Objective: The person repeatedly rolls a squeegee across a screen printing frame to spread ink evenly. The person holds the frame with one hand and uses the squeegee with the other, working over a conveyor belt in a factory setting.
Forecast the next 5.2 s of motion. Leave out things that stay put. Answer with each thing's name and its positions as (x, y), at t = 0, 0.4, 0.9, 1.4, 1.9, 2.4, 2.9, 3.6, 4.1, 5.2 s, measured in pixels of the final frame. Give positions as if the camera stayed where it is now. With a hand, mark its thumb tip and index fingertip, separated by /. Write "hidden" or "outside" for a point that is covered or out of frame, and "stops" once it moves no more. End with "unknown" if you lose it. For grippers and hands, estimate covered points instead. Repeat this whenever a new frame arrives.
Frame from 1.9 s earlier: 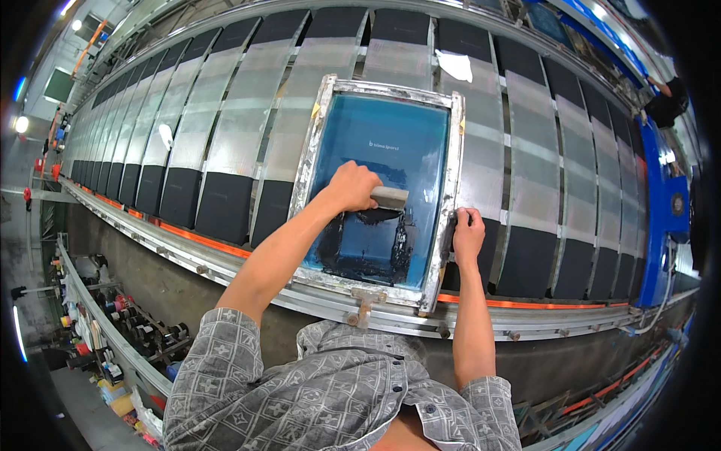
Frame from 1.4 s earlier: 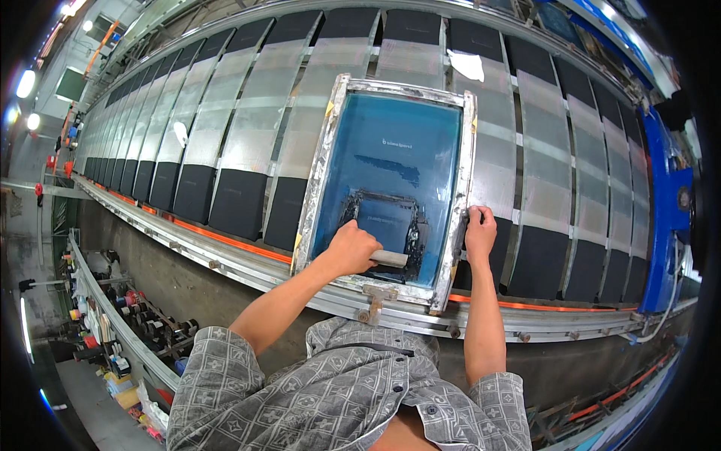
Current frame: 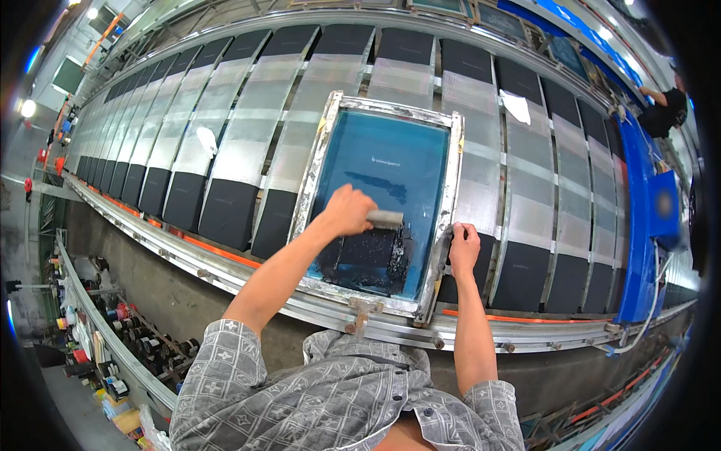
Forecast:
metal screen printing frame with blue mesh: (379, 201) (378, 200) (381, 201) (377, 199) (376, 195) (382, 181) (301, 277) (203, 353) (223, 357) (216, 362)
small gray squeegee: (377, 219) (374, 242) (377, 233) (365, 259) (359, 280) (305, 230) (233, 315) (211, 393) stops
left hand: (370, 226)/(369, 214) (364, 251)/(366, 240) (366, 241)/(369, 230) (356, 266)/(358, 255) (341, 288)/(359, 277) (297, 223)/(309, 223) (227, 323)/(237, 299) (203, 394)/(211, 385) (210, 393)/(218, 384) (208, 397)/(217, 388)
right hand: (458, 223)/(457, 227) (457, 225)/(454, 230) (458, 227)/(456, 231) (457, 221)/(458, 223) (459, 216)/(460, 216) (496, 237)/(501, 230) (438, 336)/(444, 325) (285, 363)/(291, 359) (320, 372)/(323, 370) (308, 384)/(312, 380)

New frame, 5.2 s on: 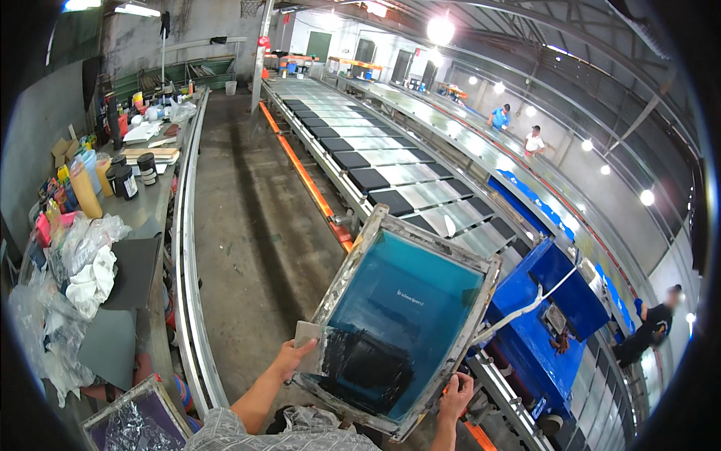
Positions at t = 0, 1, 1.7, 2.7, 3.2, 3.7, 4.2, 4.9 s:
metal screen printing frame with blue mesh: (394, 324) (397, 324) (401, 327) (389, 320) (469, 332) (540, 372) (507, 305) (491, 312)
small gray squeegee: (311, 348) (311, 348) (313, 348) (298, 342) (371, 334) (494, 349) (460, 288) (481, 328)
left hand: (314, 341)/(315, 345) (315, 341)/(316, 345) (316, 341)/(318, 343) (300, 335)/(299, 335) (372, 324)/(375, 326) (503, 340)/(497, 351) (462, 277)/(462, 286) (477, 323)/(483, 330)
right hand: (453, 376)/(454, 377) (458, 378)/(457, 379) (459, 382)/(457, 382) (445, 377)/(447, 377) (509, 397)/(501, 400) (570, 430)/(562, 433) (533, 342)/(530, 345) (514, 343)/(513, 346)

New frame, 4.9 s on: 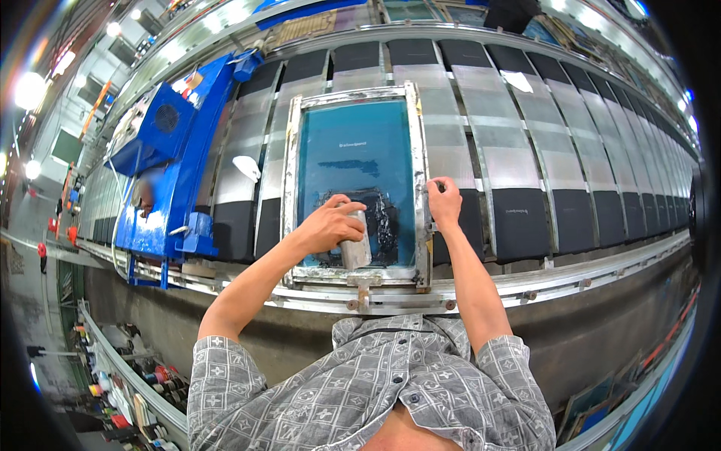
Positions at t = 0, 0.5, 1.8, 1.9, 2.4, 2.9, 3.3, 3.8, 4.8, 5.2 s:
metal screen printing frame with blue mesh: (356, 183) (359, 188) (362, 192) (362, 194) (364, 193) (364, 191) (364, 192) (364, 193) (307, 195) (301, 195)
small gray squeegee: (355, 238) (352, 246) (363, 193) (365, 209) (367, 215) (368, 200) (368, 237) (365, 216) (299, 206) (296, 244)
left hand: (343, 238)/(358, 238) (345, 243)/(353, 241) (358, 200)/(357, 189) (359, 220)/(355, 210) (357, 223)/(355, 217) (360, 206)/(360, 196) (358, 245)/(357, 236) (357, 223)/(364, 211) (294, 214)/(294, 202) (290, 251)/(289, 241)
right hand: (430, 182)/(434, 182) (428, 186)/(432, 186) (438, 192)/(440, 197) (439, 194)/(440, 200) (441, 195)/(443, 199) (441, 192)/(441, 198) (440, 192)/(440, 197) (442, 191)/(444, 195) (372, 191)/(378, 194) (364, 194)/(373, 196)

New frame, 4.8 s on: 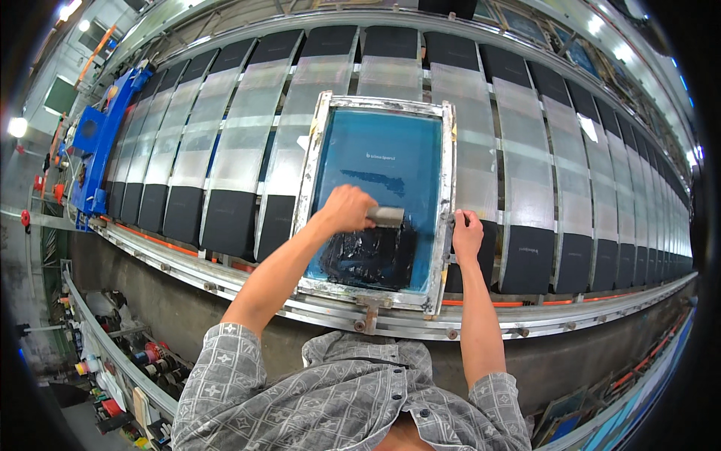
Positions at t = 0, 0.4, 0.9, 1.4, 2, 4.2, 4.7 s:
metal screen printing frame with blue mesh: (377, 197) (374, 197) (376, 196) (376, 196) (377, 196) (304, 193) (306, 191)
small gray squeegee: (379, 215) (371, 262) (379, 231) (383, 202) (384, 218) (304, 212) (296, 253)
left hand: (372, 225)/(372, 209) (362, 269)/(363, 257) (366, 233)/(366, 229) (379, 210)/(372, 201) (371, 227)/(369, 215) (295, 224)/(294, 213) (289, 258)/(288, 248)
right hand: (459, 211)/(460, 213) (453, 214)/(458, 216) (391, 237)/(391, 228) (394, 210)/(395, 204) (470, 210)/(475, 211) (383, 207)/(388, 209) (383, 203)/(389, 206)

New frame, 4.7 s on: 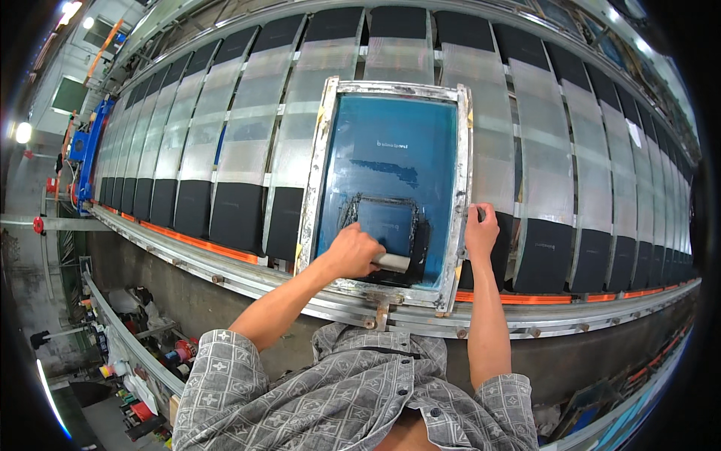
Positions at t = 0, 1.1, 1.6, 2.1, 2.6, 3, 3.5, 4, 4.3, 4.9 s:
metal screen printing frame with blue mesh: (389, 189) (313, 177) (314, 182) (315, 182) (313, 180) (312, 182) (312, 182) (250, 175) stops
small gray squeegee: (384, 260) (304, 254) (313, 187) (314, 191) (313, 190) (307, 252) (306, 229) (243, 238) (244, 223) (249, 208)
left hand: (376, 266)/(374, 254) (298, 259)/(299, 251) (306, 199)/(304, 186) (306, 207)/(302, 195) (304, 204)/(303, 190) (301, 254)/(300, 242) (296, 233)/(303, 220) (237, 245)/(240, 233) (239, 230)/(240, 221) (241, 216)/(242, 207)
right hand: (474, 204)/(477, 206) (397, 191)/(402, 193) (394, 194)/(400, 198) (396, 195)/(401, 200) (391, 194)/(398, 197) (392, 195)/(398, 198) (394, 188)/(399, 191) (315, 182)/(321, 182) (316, 185)/(324, 187) (313, 186)/(321, 189)

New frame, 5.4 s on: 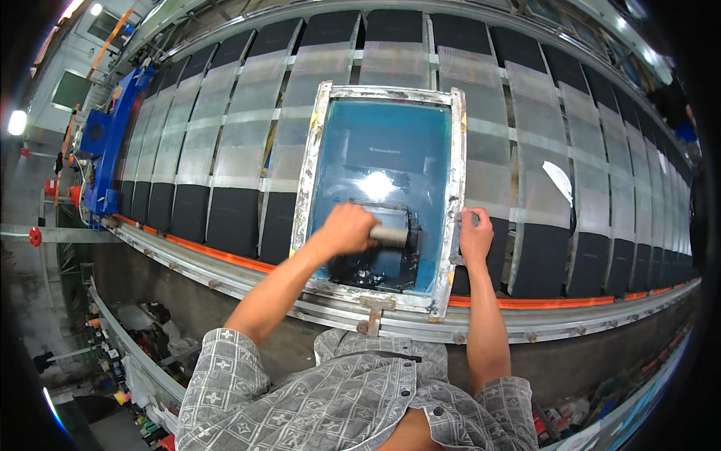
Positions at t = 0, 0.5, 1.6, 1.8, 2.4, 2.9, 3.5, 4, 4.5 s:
metal screen printing frame with blue mesh: (382, 193) (381, 193) (384, 188) (401, 177) (512, 191) (466, 329) (413, 371) (423, 381) (426, 383)
small gray squeegee: (382, 235) (385, 240) (379, 276) (399, 256) (387, 243) (349, 354) (318, 382) stops
left hand: (372, 243)/(374, 231) (373, 246)/(374, 234) (365, 286)/(378, 270) (393, 271)/(388, 258) (384, 246)/(391, 235) (345, 356)/(355, 347) (307, 386)/(325, 375) (308, 392)/(326, 379) (308, 392)/(325, 381)
right hand: (467, 209)/(469, 212) (467, 211)/(470, 214) (476, 203)/(478, 203) (501, 192)/(503, 193) (594, 243)/(589, 244) (522, 364)/(518, 366) (483, 399)/(483, 395) (483, 410)/(484, 403) (483, 411)/(483, 404)

